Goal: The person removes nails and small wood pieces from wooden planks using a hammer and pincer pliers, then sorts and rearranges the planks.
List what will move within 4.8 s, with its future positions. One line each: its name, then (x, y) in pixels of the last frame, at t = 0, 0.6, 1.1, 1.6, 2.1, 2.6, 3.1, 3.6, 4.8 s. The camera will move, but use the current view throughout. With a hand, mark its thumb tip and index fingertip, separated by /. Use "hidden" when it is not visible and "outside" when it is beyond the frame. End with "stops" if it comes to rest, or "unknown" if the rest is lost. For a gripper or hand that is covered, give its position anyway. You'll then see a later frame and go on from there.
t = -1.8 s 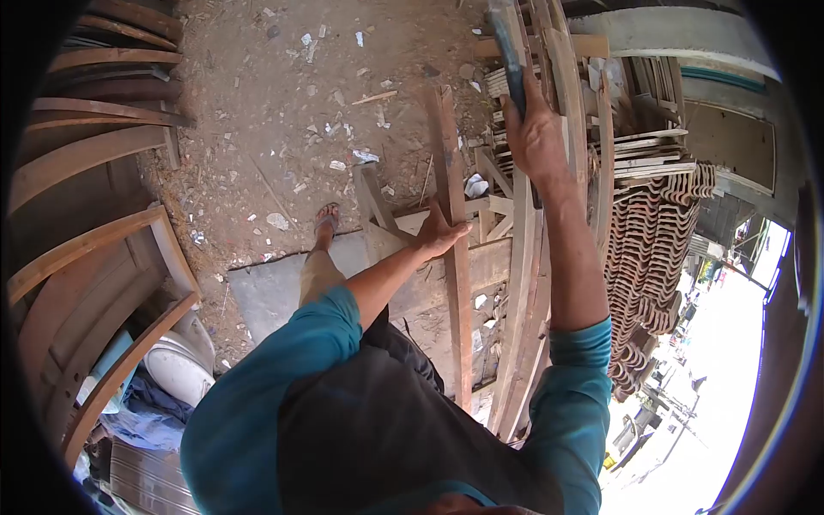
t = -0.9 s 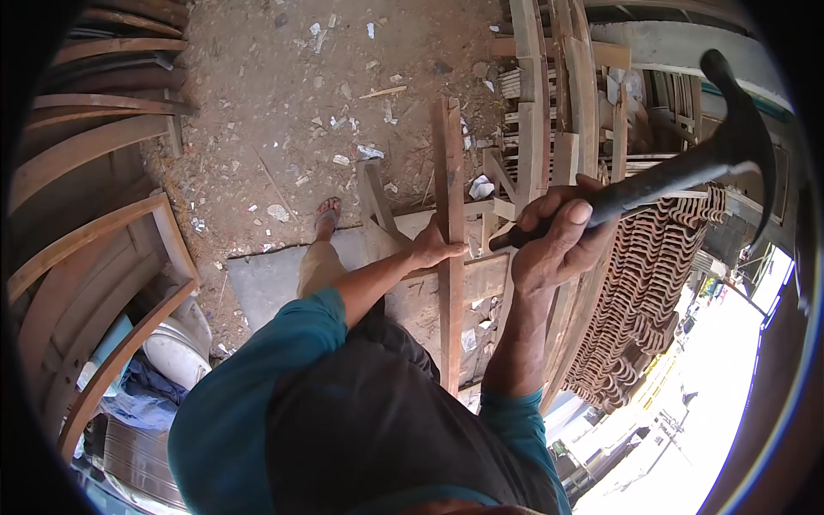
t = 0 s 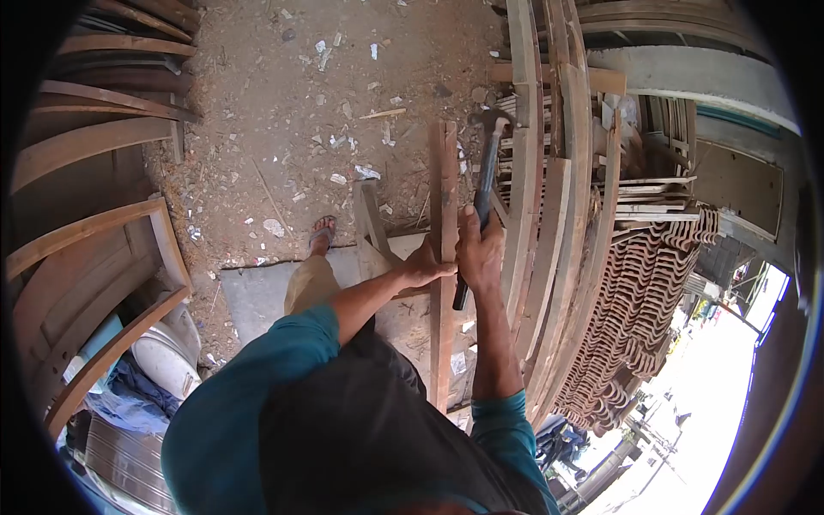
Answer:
claw hammer with dark handle: (484, 193) (482, 222) (435, 389) (305, 420) (322, 423) (337, 425) (351, 426) hidden (407, 479)
long narrow reddish wooden plank: (440, 360) (440, 379) (427, 347) (428, 380) (432, 388) (437, 408) (431, 403) (442, 390) (442, 390)
small rectangular wood block: hidden hidden hidden hidden hidden (527, 417) (527, 417) (527, 417) (500, 463)
left hand: (459, 277)/(452, 236) (461, 267)/(457, 232) (453, 267)/(449, 240) (449, 384)/(474, 374) (429, 367)/(459, 363) (434, 420)/(461, 427) (451, 418)/(457, 409) (468, 441)/(476, 429) (495, 464)/(499, 455)
right hand: (468, 190)/(475, 202) (466, 234)/(463, 249) (414, 404)/(410, 409) (300, 419)/(288, 421) (265, 408)/(252, 406) (311, 419)/(298, 415) (342, 424)/(334, 424) (369, 442)/(361, 441) (410, 485)/(409, 478)

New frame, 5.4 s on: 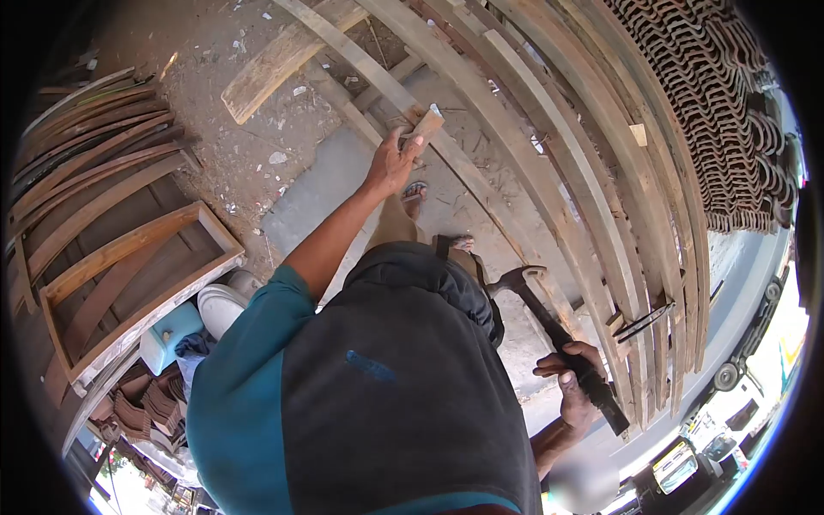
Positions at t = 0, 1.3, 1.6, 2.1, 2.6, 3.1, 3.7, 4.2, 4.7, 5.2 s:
claw hammer with dark handle: (556, 335) (369, 51) (362, 48) (342, 59) (332, 39) (357, 67) (367, 87) (392, 97) (414, 143) (351, 91)
small rectangular wood block: (424, 129) (419, 135) (419, 133) (417, 131) (420, 138) (420, 138) (420, 138) (420, 138) (420, 138) (425, 145)
left hand: (419, 138)/(408, 135) (429, 151)/(413, 138) (428, 149)/(413, 134) (422, 155)/(408, 129) (375, 72)/(348, 95) (388, 64)/(344, 65) (383, 60)/(339, 66) (383, 64)/(341, 67) (379, 57)/(340, 70) (431, 159)/(415, 142)
right hand: (563, 377)/(569, 345) (321, 5)/(345, 11) (307, 5)/(330, 14) (284, 28)/(308, 32) outside/(297, 4) (269, 11)/(295, 24) (322, 9)/(348, 27) (455, 77)/(477, 101) (481, 123)/(493, 126) outside/(332, 14)

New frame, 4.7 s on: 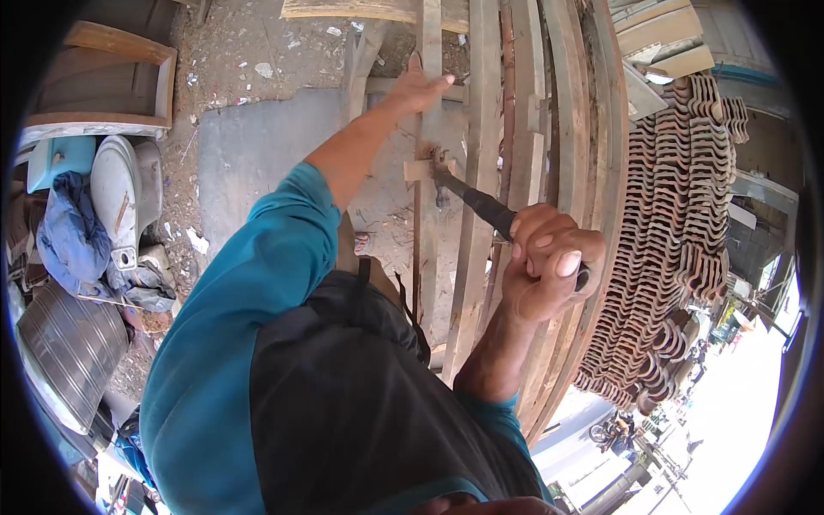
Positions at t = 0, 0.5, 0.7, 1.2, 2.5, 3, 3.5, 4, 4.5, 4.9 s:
claw hammer with dark handle: (489, 209) (479, 114) (471, 143) (487, 169) (472, 181) (490, 252) (496, 346) (458, 469) (333, 413) (293, 422)
small rectangular wood block: (421, 169) (420, 178) (418, 174) (419, 174) (418, 176) (421, 186) (434, 209) (411, 235) (442, 268) (334, 234)
left hand: (450, 76)/(406, 53) (415, 192)/(411, 166) (407, 190)/(408, 168) (410, 195)/(415, 162) (416, 191)/(417, 165) (414, 191)/(420, 170) (412, 211)/(423, 195) (397, 233)/(412, 242) (426, 270)/(429, 265) (323, 240)/(323, 231)
right hand: (569, 254)/(556, 251) outside/(543, 51) (562, 49)/(552, 109) (597, 132)/(554, 154) (590, 117)/(568, 172) (581, 251)/(557, 284) (526, 395)/(506, 385) (457, 474)/(449, 464) (319, 405)/(323, 409) (286, 409)/(281, 410)

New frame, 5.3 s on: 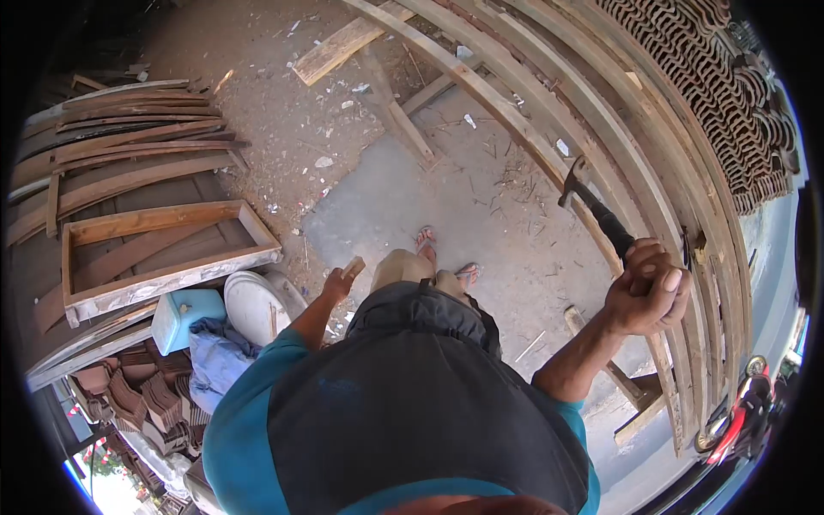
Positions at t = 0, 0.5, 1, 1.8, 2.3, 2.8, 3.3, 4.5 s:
claw hammer with dark handle: (608, 224) (586, 186) (551, 156) (457, 11) outside outside outside outside
small rectangular wood block: (352, 269) (350, 292) (317, 254) (277, 176) (289, 22) outside stops
left hand: (352, 289)/(343, 289) (351, 297)/(346, 298) (317, 257)/(316, 261) (277, 172)/(272, 183) (287, 23)/(287, 32) outside stops
right hand: (679, 270)/(648, 282) (621, 160)/(609, 182) (586, 120)/(575, 136) outside/(456, 17) outside outside outside outside

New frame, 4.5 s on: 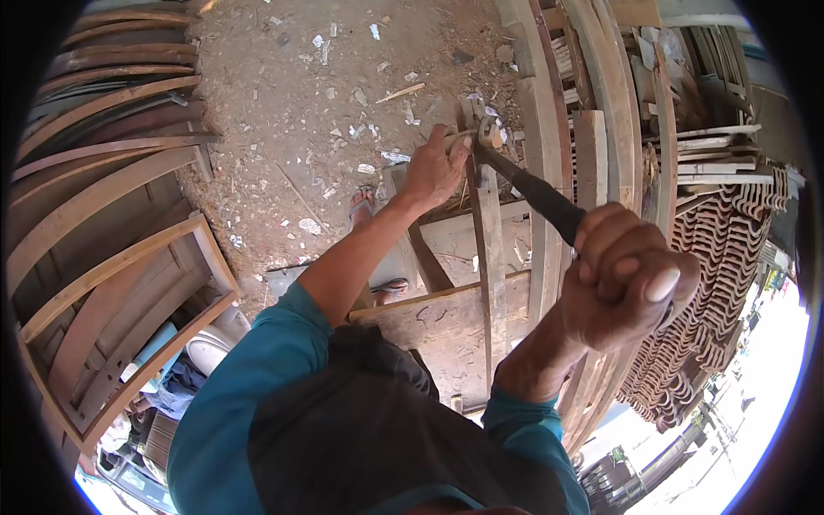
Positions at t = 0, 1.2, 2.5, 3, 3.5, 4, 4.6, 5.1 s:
claw hammer with dark handle: (551, 206) (539, 165) (566, 381) (446, 461) (396, 489) (360, 462) (336, 440) (359, 451)
small rectangular wood block: (460, 140) (463, 162) (499, 229) (426, 388) (450, 419) (388, 393) (413, 429) (421, 452)
left hand: (466, 146)/(448, 138) (462, 174)/(456, 151) (481, 230)/(507, 217) (417, 394)/(432, 380) (439, 427)/(459, 410) (381, 400)/(392, 384) (404, 435)/(414, 423) (414, 457)/(422, 448)
right hand: (663, 279)/(636, 266) (676, 120)/(640, 172) (586, 422)/(559, 416) (451, 453)/(440, 455) (404, 485)/(394, 484) (370, 458)/(356, 452) (340, 436)/(334, 433) (338, 437)/(336, 435)

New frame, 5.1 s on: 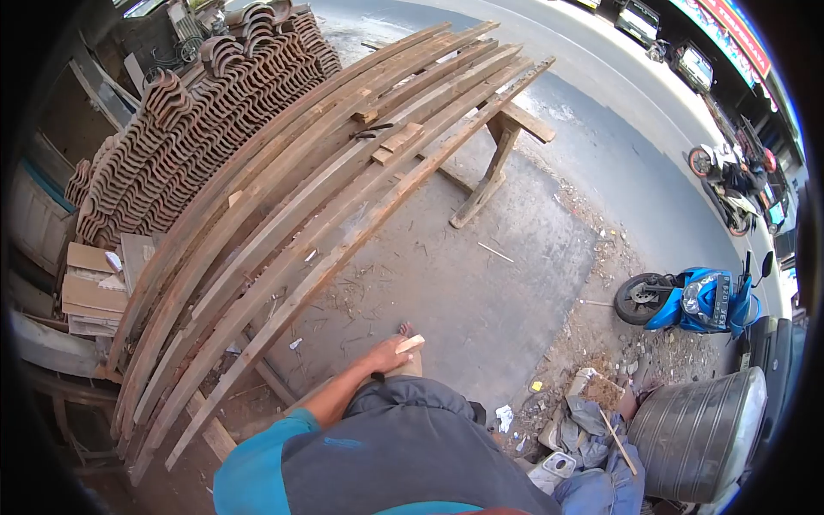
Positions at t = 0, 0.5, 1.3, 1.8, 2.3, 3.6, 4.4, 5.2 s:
claw hammer with dark handle: (494, 390) (519, 333) (546, 215) (507, 87) (438, 89) (424, 89) stops
small rectangular wood block: (408, 344) (437, 243) (370, 185) (354, 183) stops
left hand: (412, 357)/(407, 343) (441, 253)/(431, 247) (378, 195)/(357, 187) (360, 194)/(346, 179) (357, 186)/(337, 179) (370, 241)/(374, 256) (373, 240)/(381, 254) (372, 246)/(380, 259)
right hand: (485, 423)/(483, 427) (506, 332)/(503, 338) (537, 226)/(540, 232) (541, 62)/(531, 73) (483, 71)/(470, 75) (458, 70)/(449, 74) (457, 75)/(447, 83) (448, 95)/(448, 108)

